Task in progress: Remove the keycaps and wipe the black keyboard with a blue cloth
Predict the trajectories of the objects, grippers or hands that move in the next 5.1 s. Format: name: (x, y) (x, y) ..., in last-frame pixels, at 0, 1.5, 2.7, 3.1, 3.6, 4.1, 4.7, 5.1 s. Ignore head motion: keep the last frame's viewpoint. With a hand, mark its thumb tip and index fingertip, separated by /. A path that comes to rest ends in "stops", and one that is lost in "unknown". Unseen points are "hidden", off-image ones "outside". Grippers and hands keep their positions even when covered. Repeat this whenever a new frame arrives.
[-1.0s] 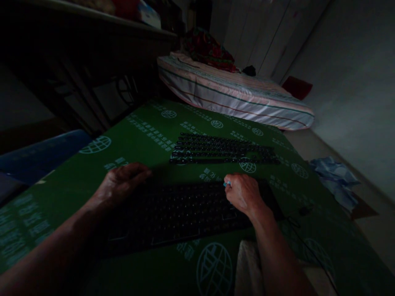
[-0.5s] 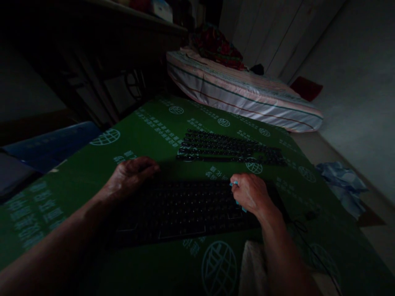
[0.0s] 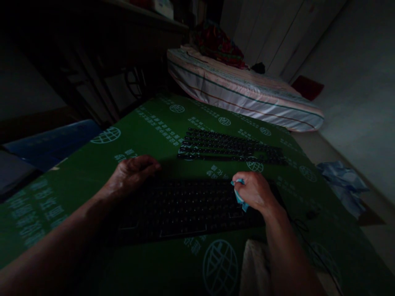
blue cloth: (239, 194) (240, 197) (239, 198) (236, 197) (246, 193) (242, 196) (247, 192) (250, 190)
right hand: (238, 184)/(232, 183) (238, 184)/(232, 183) (238, 184)/(231, 184) (235, 185)/(228, 186) (244, 181)/(238, 180) (239, 184)/(233, 184) (240, 182)/(236, 181) (242, 179)/(239, 175)

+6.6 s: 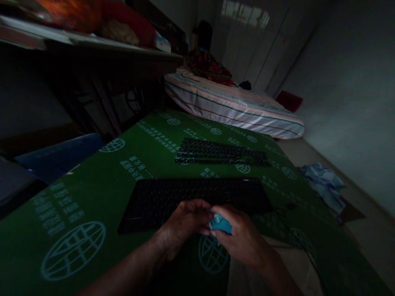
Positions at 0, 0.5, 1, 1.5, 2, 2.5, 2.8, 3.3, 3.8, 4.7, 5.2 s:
blue cloth: (220, 224) (223, 221) (243, 203) (241, 199) (236, 187) (232, 185) (229, 184) (230, 184) stops
left hand: (217, 215)/(215, 214) (216, 215)/(216, 219) (219, 256)/(221, 257) (215, 256)/(214, 260) (214, 256)/(213, 260) (214, 257)/(213, 261) (213, 257)/(213, 261) (214, 258)/(213, 262) (214, 251)/(218, 262) (199, 226)/(198, 188) (202, 227)/(199, 190)
right hand: (216, 231)/(206, 215) (217, 226)/(210, 219) (237, 202)/(236, 200) (234, 196)/(235, 196) (231, 183)/(231, 186) (230, 183)/(229, 188) (226, 181)/(227, 186) stops

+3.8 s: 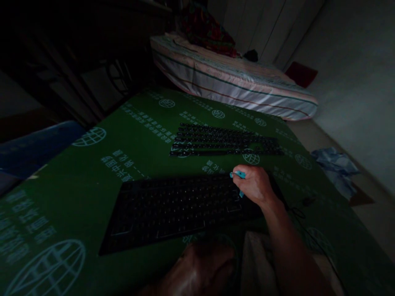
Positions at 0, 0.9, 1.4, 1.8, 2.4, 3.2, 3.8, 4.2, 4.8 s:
blue cloth: (239, 178) (241, 178) (240, 179) (240, 179) (246, 179) (246, 178) (247, 178) (246, 178) (252, 177)
left hand: (222, 266)/(227, 279) (202, 231)/(199, 186) (205, 231)/(201, 189) (208, 232)/(201, 190) (204, 229)/(201, 191) (202, 229)/(200, 191) unknown
right hand: (234, 174)/(234, 180) (236, 175)/(234, 179) (235, 177)/(233, 180) (236, 178)/(233, 181) (239, 175)/(237, 178) (240, 176)/(237, 178) (241, 174)/(239, 177) (241, 177)/(238, 179) (245, 173)/(243, 175)

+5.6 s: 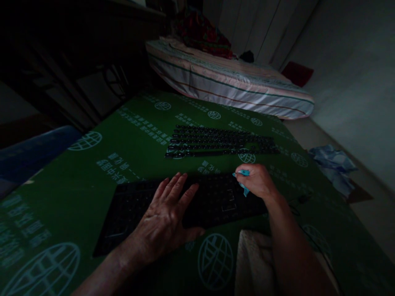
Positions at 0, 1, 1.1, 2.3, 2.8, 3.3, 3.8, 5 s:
blue cloth: (244, 178) (253, 177) (252, 177) (250, 177) (248, 175) (245, 172) stops
black keyboard base: (188, 206) (186, 205) (186, 205) (187, 203) (186, 202) (186, 199) (193, 192) (187, 188)
left hand: (197, 228)/(195, 187) (150, 178)/(142, 171) (149, 177)/(142, 172) (142, 179)/(143, 168) (140, 173)/(137, 170) (139, 173)/(136, 171) (141, 168)/(138, 165) (144, 163)/(143, 162)
right hand: (238, 175)/(235, 177) (246, 172)/(245, 174) (245, 173)/(244, 175) (245, 171)/(244, 173) (245, 171)/(244, 174) (245, 173)/(244, 175) (243, 171)/(242, 172) (241, 167)/(239, 169)

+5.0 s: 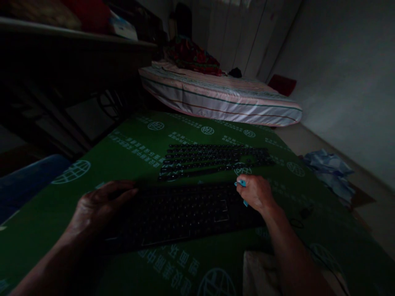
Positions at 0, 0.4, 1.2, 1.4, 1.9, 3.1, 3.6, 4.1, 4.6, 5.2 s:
blue cloth: (242, 187) (243, 188) (250, 184) (247, 185) (247, 185) (247, 186) (243, 186) (242, 186) (244, 186) (252, 183)
right hand: (240, 184)/(238, 186) (241, 186)/(237, 187) (245, 182)/(242, 185) (244, 183)/(241, 185) (244, 184)/(241, 185) (242, 185)/(239, 186) (240, 184)/(238, 186) (240, 184)/(238, 185) (241, 183)/(239, 185) (247, 180)/(245, 182)

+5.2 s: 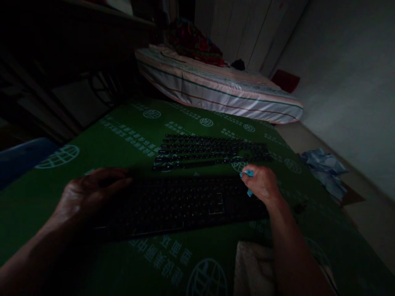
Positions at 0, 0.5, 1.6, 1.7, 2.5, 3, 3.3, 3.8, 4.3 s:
blue cloth: (248, 178) (242, 180) (245, 181) (244, 181) (240, 181) (236, 181) (233, 181) (235, 181) (241, 178)
right hand: (244, 175)/(241, 176) (239, 178)/(237, 180) (241, 180)/(238, 181) (242, 180)/(239, 181) (237, 179)/(234, 181) (234, 179)/(231, 181) (231, 179)/(229, 181) (232, 179)/(229, 181) (236, 176)/(234, 178)

